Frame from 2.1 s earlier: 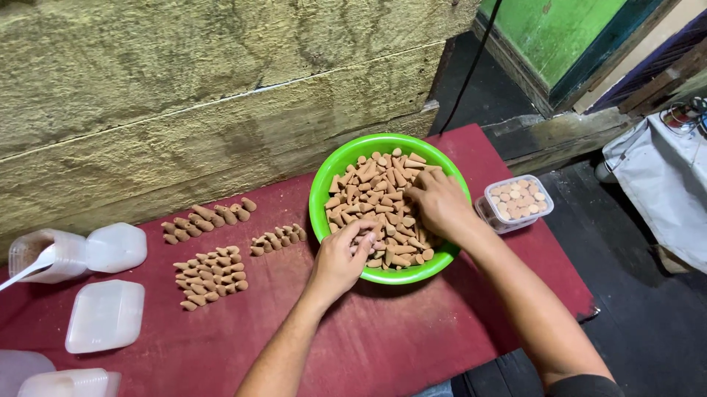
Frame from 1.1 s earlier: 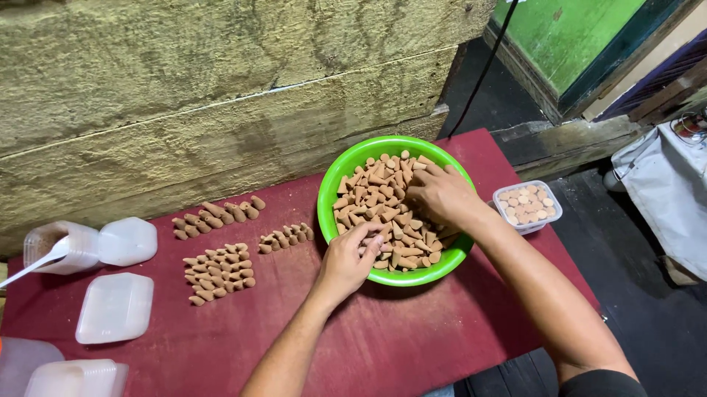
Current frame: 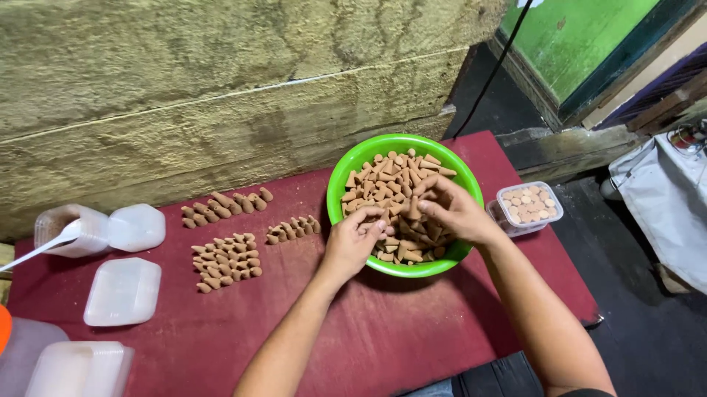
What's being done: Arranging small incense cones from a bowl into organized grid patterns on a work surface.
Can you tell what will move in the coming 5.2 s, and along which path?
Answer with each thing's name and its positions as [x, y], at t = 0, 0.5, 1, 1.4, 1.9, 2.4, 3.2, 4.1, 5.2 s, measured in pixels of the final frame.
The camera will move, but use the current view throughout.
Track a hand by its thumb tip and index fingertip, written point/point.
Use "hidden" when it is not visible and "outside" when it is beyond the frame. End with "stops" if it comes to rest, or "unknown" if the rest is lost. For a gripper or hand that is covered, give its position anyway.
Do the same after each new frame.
small brown incense cone: [368, 225] [361, 167] hidden hidden hidden hidden [304, 198] [262, 244] hidden
small brown incense cone: hidden hidden hidden hidden hidden hidden [413, 185] [287, 237] [281, 240]
left hand: [382, 221]/[386, 211] [360, 172]/[360, 166] [357, 175]/[357, 171] [358, 176]/[357, 171] [363, 177]/[360, 172] [362, 179]/[362, 173] [320, 191]/[318, 180] [265, 250]/[261, 245] [270, 255]/[265, 248]
right hand: [419, 206]/[413, 191] [428, 177]/[424, 159] [406, 214]/[402, 194] [379, 247]/[379, 211] [405, 244]/[396, 233] [430, 186]/[428, 177] [399, 184]/[400, 172] [292, 248]/[295, 242] [289, 247]/[286, 236]

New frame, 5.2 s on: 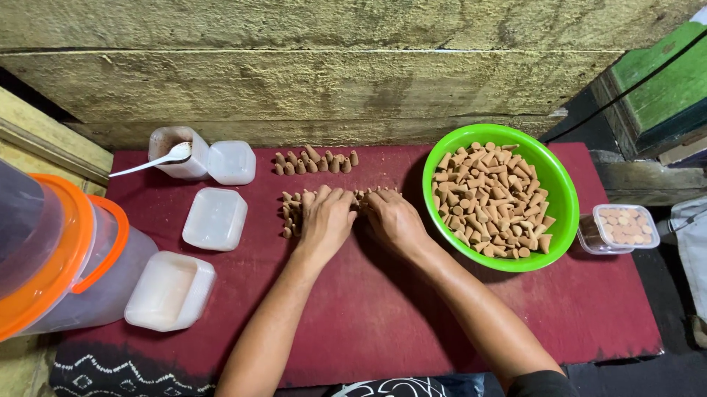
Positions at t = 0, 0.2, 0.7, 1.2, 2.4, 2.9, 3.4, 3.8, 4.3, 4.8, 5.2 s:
small brown incense cone: hidden hidden hidden hidden hidden hidden hidden hidden [478, 142] [479, 146] [434, 155]
small brown incense cone: hidden hidden hidden hidden hidden hidden hidden hidden hidden [514, 165] [535, 156]
left hand: [353, 216]/[351, 209] [365, 214]/[349, 211] [457, 205]/[461, 202] [530, 171]/[538, 158] [527, 211]/[533, 203] [523, 196]/[512, 202] [522, 169]/[514, 169] [531, 166]/[524, 166] [489, 147]/[486, 144] [484, 145]/[486, 139] [434, 153]/[439, 146]
right hand: [369, 213]/[368, 202] [383, 220]/[388, 209] [527, 245]/[533, 255] [532, 235]/[532, 241] [555, 220]/[548, 234] [553, 219]/[548, 235] [551, 219]/[547, 234] [549, 216]/[543, 226] [517, 170]/[508, 162] [516, 167]/[519, 165] [543, 162]/[543, 149]

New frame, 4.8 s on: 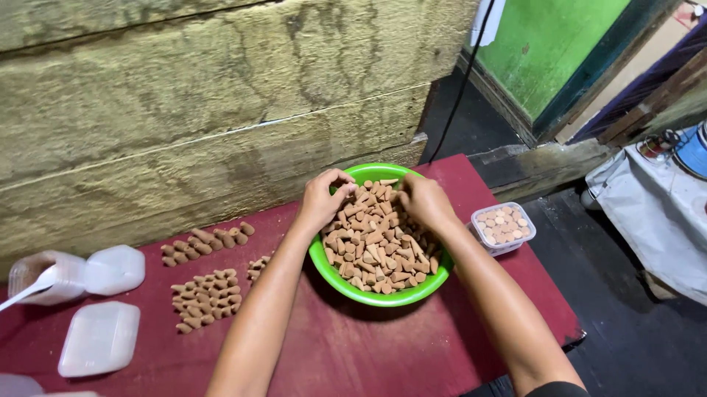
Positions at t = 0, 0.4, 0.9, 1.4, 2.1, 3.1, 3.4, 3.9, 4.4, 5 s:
small brown incense cone: [349, 190] [292, 216] [258, 275] hidden hidden hidden hidden hidden hidden hidden
small brown incense cone: [395, 194] [391, 189] [288, 269] [281, 262] [277, 265] [277, 265] [278, 264] hidden hidden hidden
left hand: [353, 188]/[354, 181] [291, 214]/[294, 206] [259, 275]/[259, 269] [270, 278]/[268, 275] [269, 279]/[270, 271] [267, 282]/[269, 275] [267, 285]/[269, 273] [237, 269]/[229, 275] [241, 268]/[247, 262] [348, 208]/[346, 205]
right hand: [397, 196]/[401, 193] [399, 193]/[396, 181] [291, 271]/[288, 266] [282, 264]/[287, 269] [284, 259]/[285, 267] [282, 261]/[286, 272] [286, 266]/[287, 268] [301, 259]/[306, 258] [405, 241]/[401, 242] [430, 245]/[420, 242]

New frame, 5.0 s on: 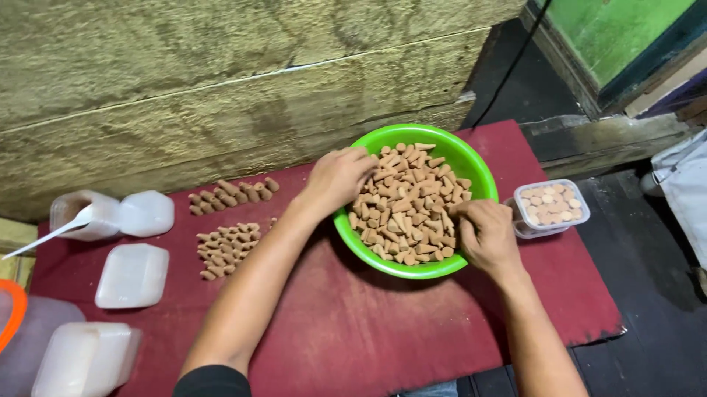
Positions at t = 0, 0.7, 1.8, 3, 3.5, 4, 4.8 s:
left hand: [375, 171]/[373, 168] [408, 191]/[419, 197] [412, 181]/[409, 173] [416, 189]/[422, 180] [408, 148]/[401, 148] [384, 141]/[380, 142] [388, 146]/[381, 148]
right hand: [460, 218]/[450, 214] [466, 220]/[454, 223] [468, 221]/[454, 226] [466, 220]/[453, 224] [468, 221]/[454, 225] [441, 177]/[430, 160] [439, 187]/[437, 179]

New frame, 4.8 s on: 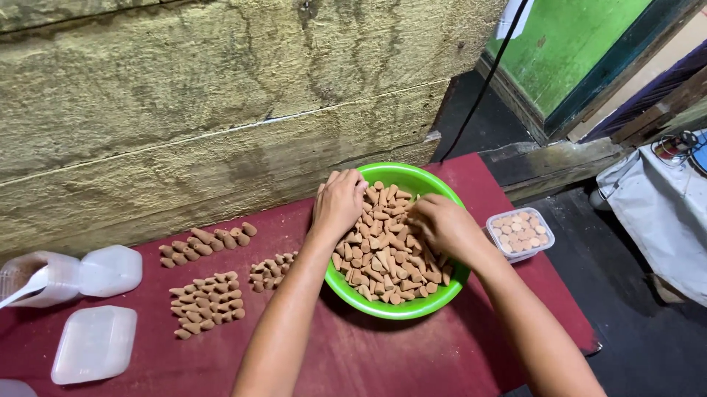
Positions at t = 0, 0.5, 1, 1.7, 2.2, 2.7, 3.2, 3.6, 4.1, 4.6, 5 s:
left hand: [366, 187]/[359, 189] [354, 177]/[351, 181] [355, 178]/[351, 181] [356, 178]/[351, 182] [346, 173]/[345, 175] stops
right hand: [417, 224]/[415, 216] [413, 220]/[395, 214] [418, 205]/[403, 197] [400, 202]/[397, 199] [388, 198]/[368, 185] [390, 196]/[390, 188] [375, 198]/[370, 195] [382, 194]/[381, 186] [389, 197]/[375, 161] [368, 200]/[374, 191] [386, 181]/[383, 148]

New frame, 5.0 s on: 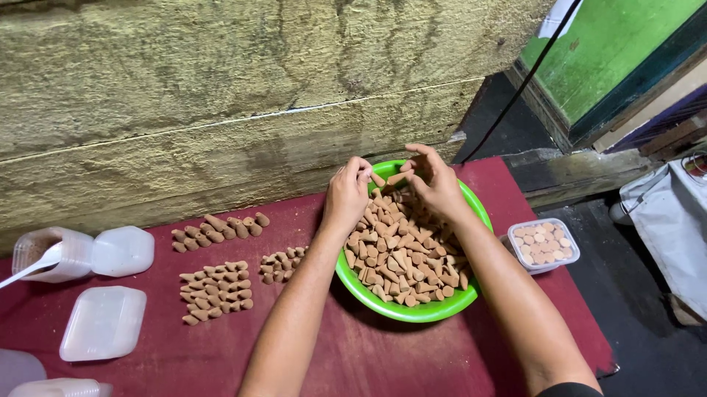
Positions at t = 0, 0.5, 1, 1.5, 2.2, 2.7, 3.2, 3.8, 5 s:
small brown incense cone: [377, 180] [372, 187] [275, 257] [299, 269] hidden hidden hidden hidden hidden
small brown incense cone: [397, 178] [404, 184] [342, 243] [308, 270] [306, 261] [304, 261] hidden hidden hidden
left hand: [371, 171]/[371, 173] [368, 177]/[367, 176] [275, 247]/[273, 245] [299, 268]/[295, 268] [299, 268]/[301, 265] [298, 273]/[300, 267] [240, 253]/[237, 284] [304, 268]/[319, 259] [396, 263]/[401, 248]
right hand: [408, 180]/[407, 145] [409, 174]/[410, 171] [353, 242]/[347, 230] [314, 269]/[320, 271] [316, 261]/[315, 265] [313, 265]/[311, 265] [354, 270]/[370, 268] [441, 262]/[440, 260] [447, 262]/[444, 262]

